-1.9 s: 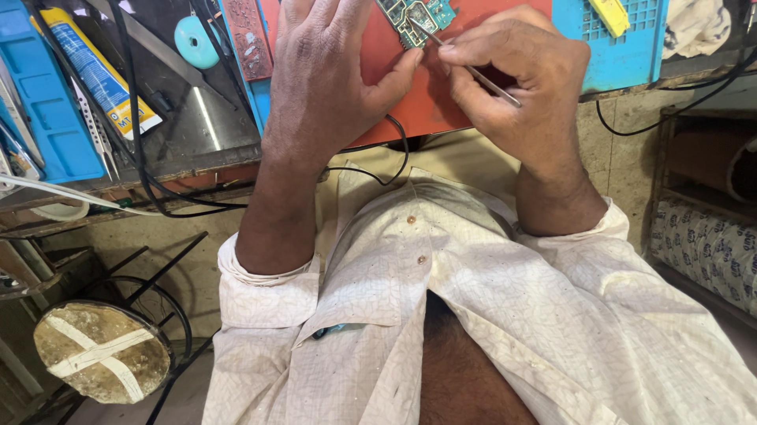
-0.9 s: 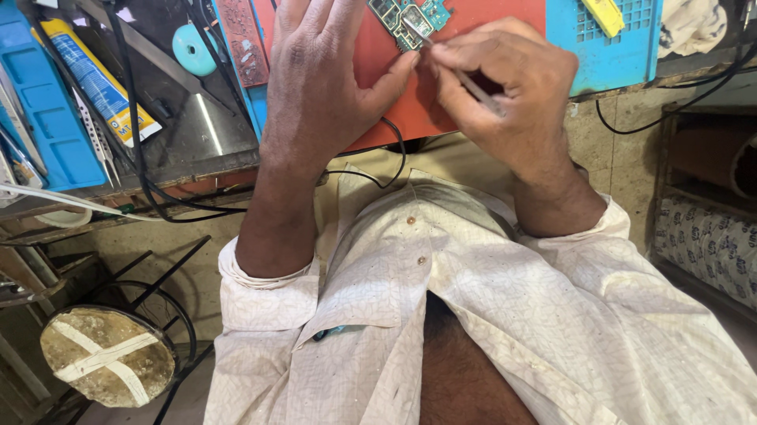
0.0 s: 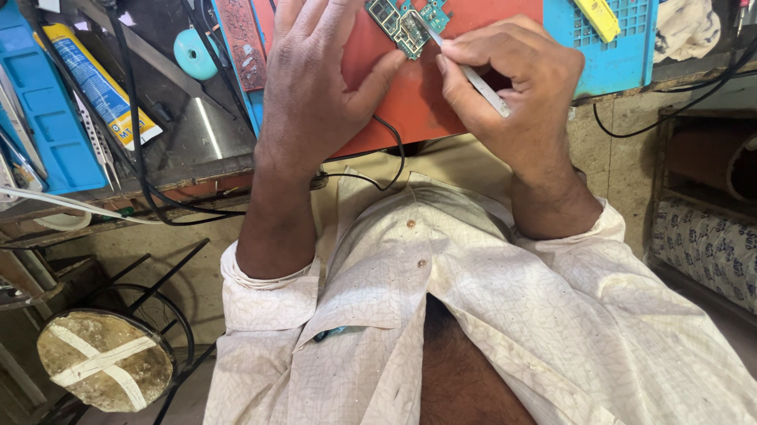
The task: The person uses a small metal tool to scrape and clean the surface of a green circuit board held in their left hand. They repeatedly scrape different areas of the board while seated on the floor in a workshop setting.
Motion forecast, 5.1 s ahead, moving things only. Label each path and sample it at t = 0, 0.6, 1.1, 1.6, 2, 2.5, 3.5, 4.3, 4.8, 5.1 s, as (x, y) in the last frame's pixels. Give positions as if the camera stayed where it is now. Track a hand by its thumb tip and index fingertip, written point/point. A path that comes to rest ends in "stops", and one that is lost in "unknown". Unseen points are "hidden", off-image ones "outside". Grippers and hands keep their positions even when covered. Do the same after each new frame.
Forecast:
metal tweezers: (462, 66) (457, 73) (462, 69) (453, 76) (456, 75) (455, 75) (460, 72) (459, 69) (474, 80) (467, 74)
left hand: (389, 61)/outside (386, 52)/outside (383, 51)/outside (382, 49)/outside (387, 51)/(377, 10) (387, 55)/(379, 10) (385, 51)/(377, 13) (386, 55)/(378, 13) (395, 74)/(365, 47) (390, 68)/outside
right hand: (450, 67)/(450, 53) (444, 67)/(451, 60) (445, 68)/(451, 62) (446, 72)/(450, 62) (446, 70)/(449, 54) (447, 74)/(449, 61) (453, 74)/(458, 64) (449, 72)/(457, 62) stops

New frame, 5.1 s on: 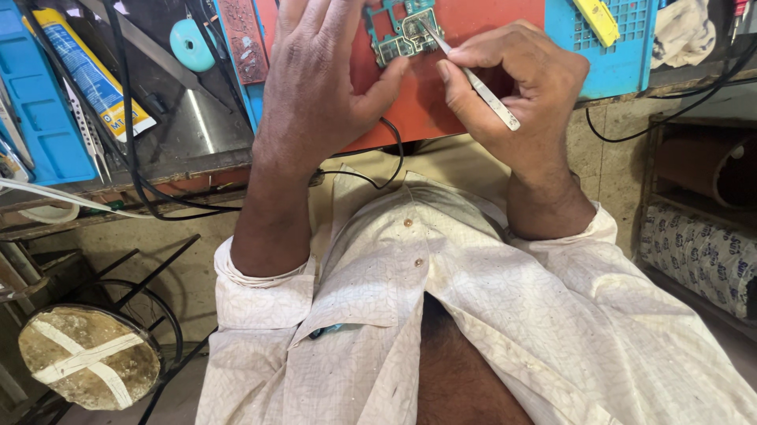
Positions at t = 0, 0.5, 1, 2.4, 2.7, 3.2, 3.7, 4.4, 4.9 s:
left hand: (390, 66)/outside (393, 73)/(378, 2) (410, 79)/(378, 0) (408, 83)/outside (407, 83)/outside (409, 85)/outside (405, 86)/outside (405, 86)/outside (404, 86)/outside
right hand: (449, 66)/(462, 59) (445, 74)/(449, 57) (446, 72)/(451, 56) (457, 70)/(451, 54) (456, 72)/(445, 50) (459, 66)/(448, 44) (456, 64)/(447, 45) (457, 68)/(448, 50) (447, 69)/(443, 51)

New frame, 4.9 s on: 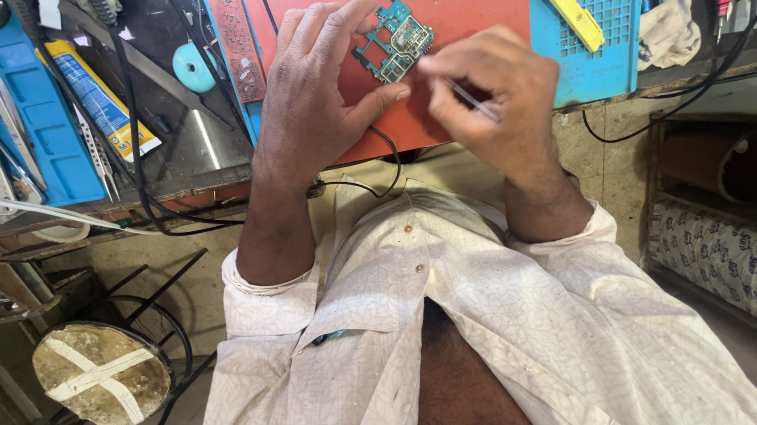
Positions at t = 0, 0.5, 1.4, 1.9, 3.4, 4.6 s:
metal tweezers: (450, 84) (450, 82) (462, 72) (461, 76) (457, 73) (479, 66)
left hand: (398, 97)/(369, 6) (399, 96)/(371, 7) (400, 95)/(369, 3) (401, 97)/outside (399, 95)/(368, 3) (360, 82)/(371, 18)
right hand: (439, 79)/(435, 62) (447, 75)/(437, 56) (447, 72)/(440, 51) (446, 77)/(440, 63) (445, 78)/(435, 54) (467, 62)/(460, 53)

